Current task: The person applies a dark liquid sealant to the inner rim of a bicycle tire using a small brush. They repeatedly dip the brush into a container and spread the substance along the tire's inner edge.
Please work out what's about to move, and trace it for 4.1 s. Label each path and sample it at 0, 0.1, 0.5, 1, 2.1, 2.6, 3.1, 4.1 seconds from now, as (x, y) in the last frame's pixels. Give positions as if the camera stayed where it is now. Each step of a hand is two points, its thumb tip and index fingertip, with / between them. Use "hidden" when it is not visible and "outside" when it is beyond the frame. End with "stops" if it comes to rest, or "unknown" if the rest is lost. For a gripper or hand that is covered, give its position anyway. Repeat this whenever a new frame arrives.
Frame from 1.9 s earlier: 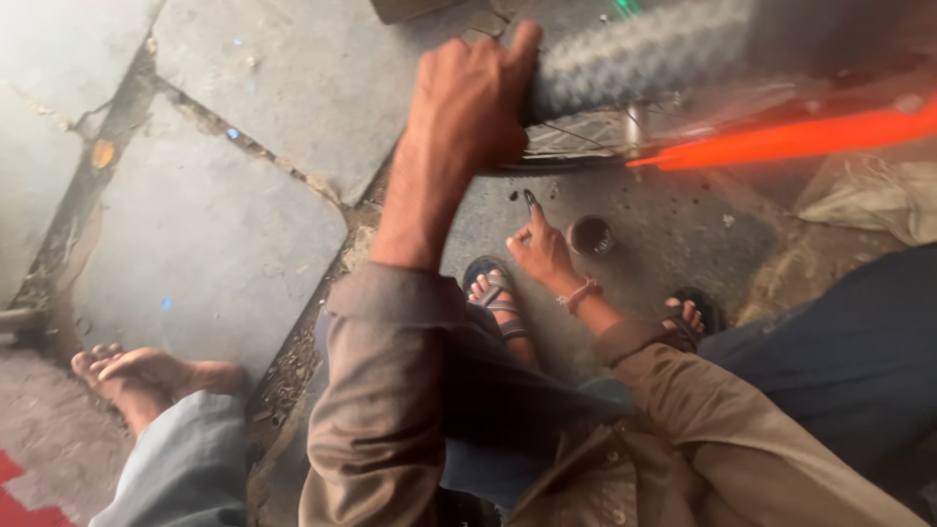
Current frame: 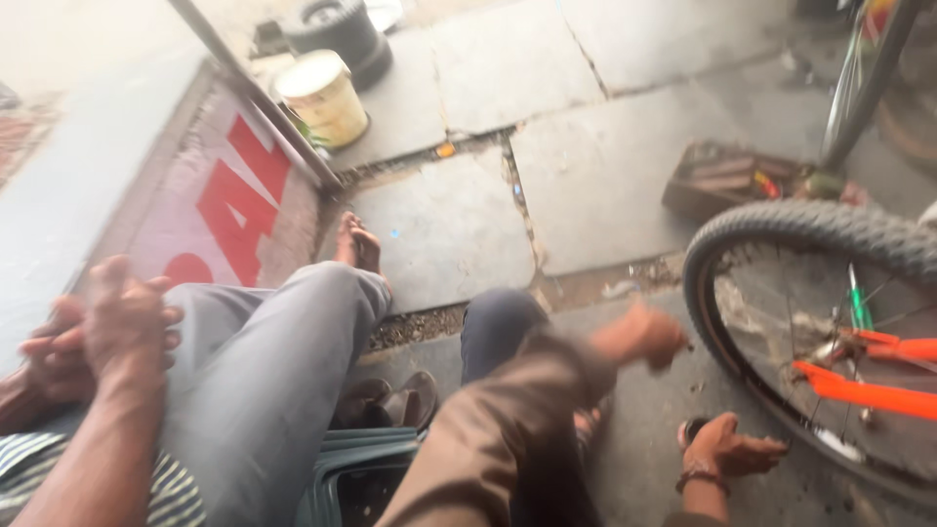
left hand: (636, 344)/(662, 315) (285, 259)/(313, 243) (103, 265)/(156, 257) (453, 223)/(436, 205) (690, 389)/(721, 380) (697, 389)/(727, 379) (661, 400)/(695, 416) (825, 205)/(840, 198)
right hand: (739, 400)/(799, 436) (742, 406)/(801, 442) (726, 400)/(765, 416) (654, 379)/(664, 379) (647, 358)/(672, 364) (662, 359)/(689, 367) (662, 336)/(687, 338) (683, 473)/(699, 465)

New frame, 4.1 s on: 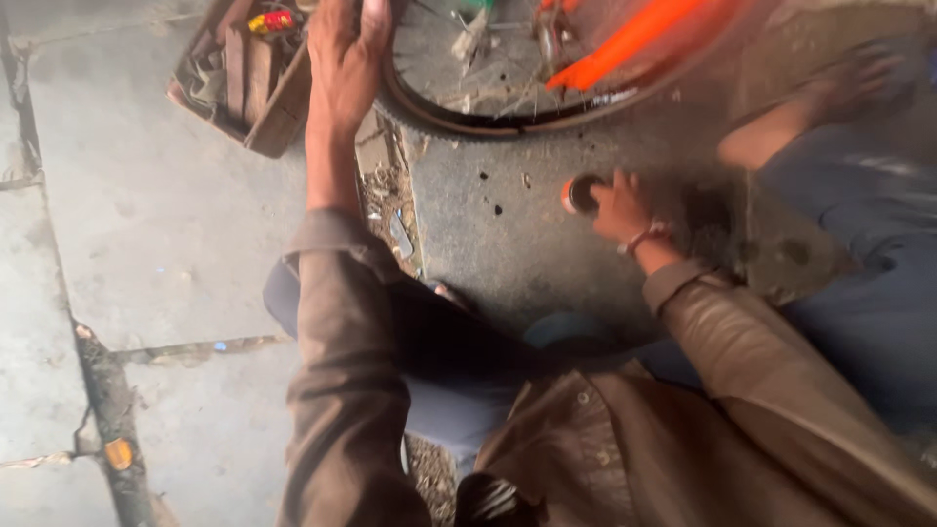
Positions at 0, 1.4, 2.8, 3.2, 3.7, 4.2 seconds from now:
bicycle wheel with knobby tire and orange fork: (549, 44) hidden outside outside stops
right hand: (599, 213)/(589, 195) (594, 226)/(586, 198) (417, 101)/(436, 34) (413, 104)/(416, 45) (413, 107)/(438, 30) (414, 102)/(427, 45)

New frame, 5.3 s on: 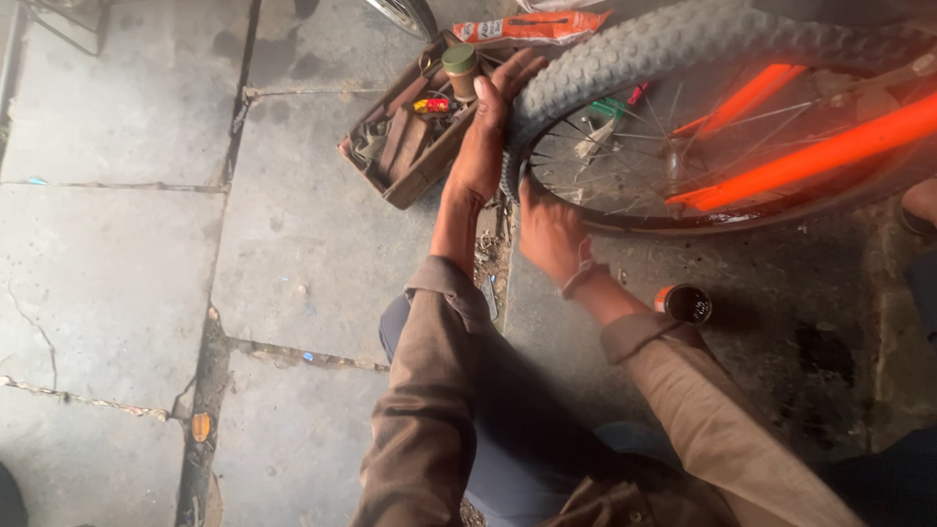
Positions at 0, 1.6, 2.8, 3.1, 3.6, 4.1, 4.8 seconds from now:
bicycle wheel with knobby tire and orange fork: (676, 124) (678, 161) (677, 126) stops
left hand: (474, 83)/(526, 52) (464, 77)/(504, 53) (475, 75)/(520, 47) (475, 73)/(520, 46) (476, 73)/(521, 47) (478, 74)/(524, 48) (480, 75)/(529, 49)
right hand: (534, 225)/(531, 176) (682, 333)/(703, 295) (536, 210)/(542, 161) (546, 178)/(581, 127) (542, 192)/(559, 149) (536, 214)/(541, 176) (540, 234)/(536, 187)

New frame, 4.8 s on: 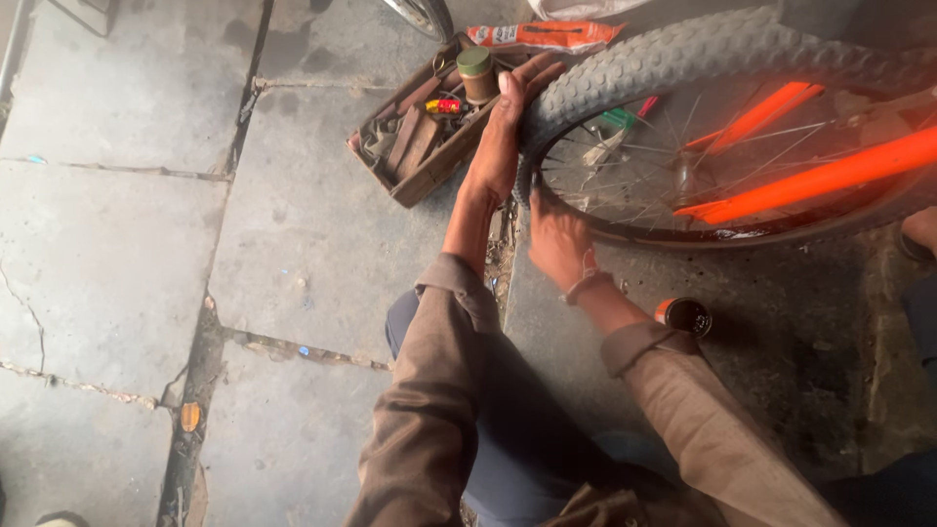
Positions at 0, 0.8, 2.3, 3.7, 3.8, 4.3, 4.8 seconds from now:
right hand: (545, 239)/(544, 192) (617, 306)/(612, 272) (691, 311)/(690, 290) (558, 175)/(612, 125) (554, 168)/(600, 120) (553, 191)/(564, 161) (544, 217)/(542, 186)

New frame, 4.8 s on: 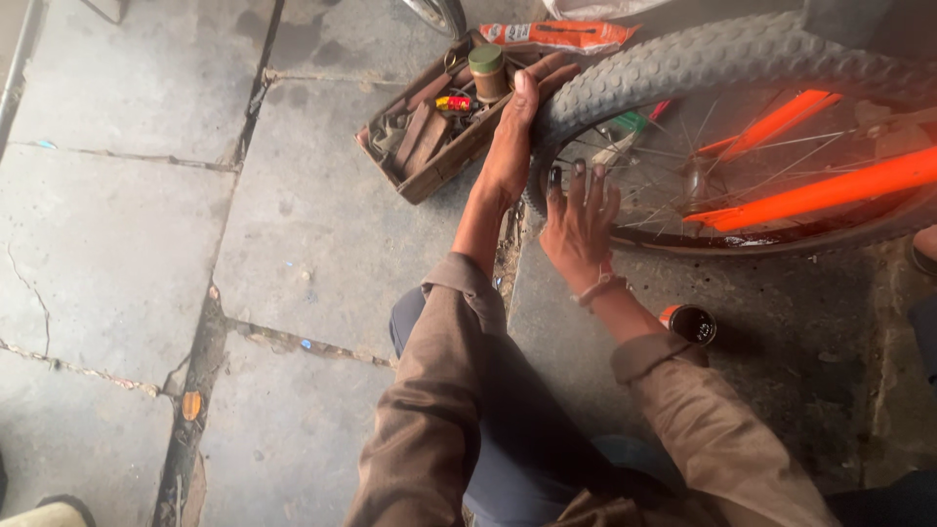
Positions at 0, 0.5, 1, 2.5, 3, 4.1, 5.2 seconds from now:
bicycle wheel with knobby tire and orange fork: (698, 143) (695, 147) (695, 148) (700, 147) (719, 176) (721, 155) (700, 149)
left hand: (517, 75)/(562, 57) (522, 76)/(565, 58) (522, 77)/(565, 59) (546, 183)/(521, 111) (586, 141)/(570, 76) (494, 77)/(547, 60) (502, 72)/(552, 63)
right hand: (551, 218)/(551, 187) (554, 211)/(552, 183) (553, 217)/(548, 185) (636, 305)/(635, 273) (711, 351)/(705, 322) (674, 351)/(676, 323) (558, 208)/(579, 163)

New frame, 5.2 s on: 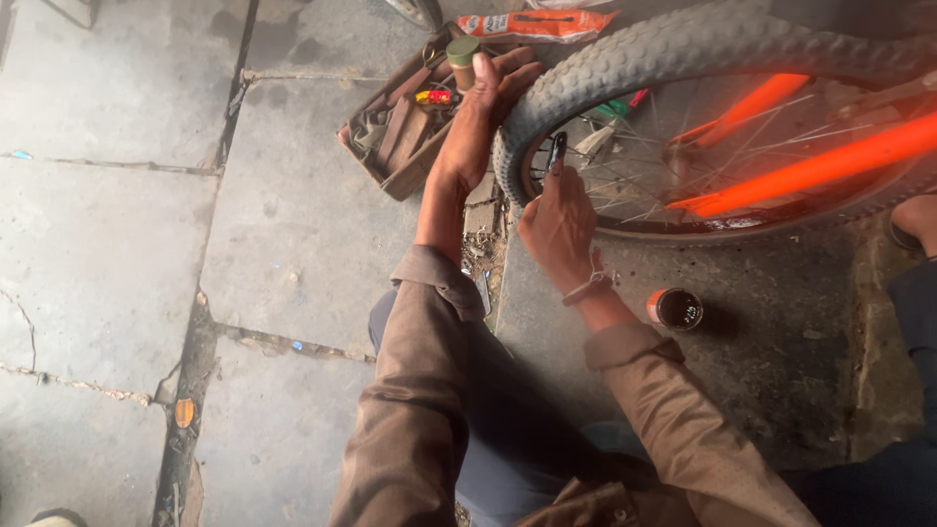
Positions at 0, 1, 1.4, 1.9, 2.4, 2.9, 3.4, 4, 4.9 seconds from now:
right hand: (541, 197)/(559, 151) (530, 221)/(538, 173) (529, 230)/(530, 180) (542, 231)/(533, 189) (528, 214)/(552, 172) (533, 169)/(559, 143) (531, 223)/(555, 180) (530, 229)/(536, 190) (699, 345)/(694, 311)

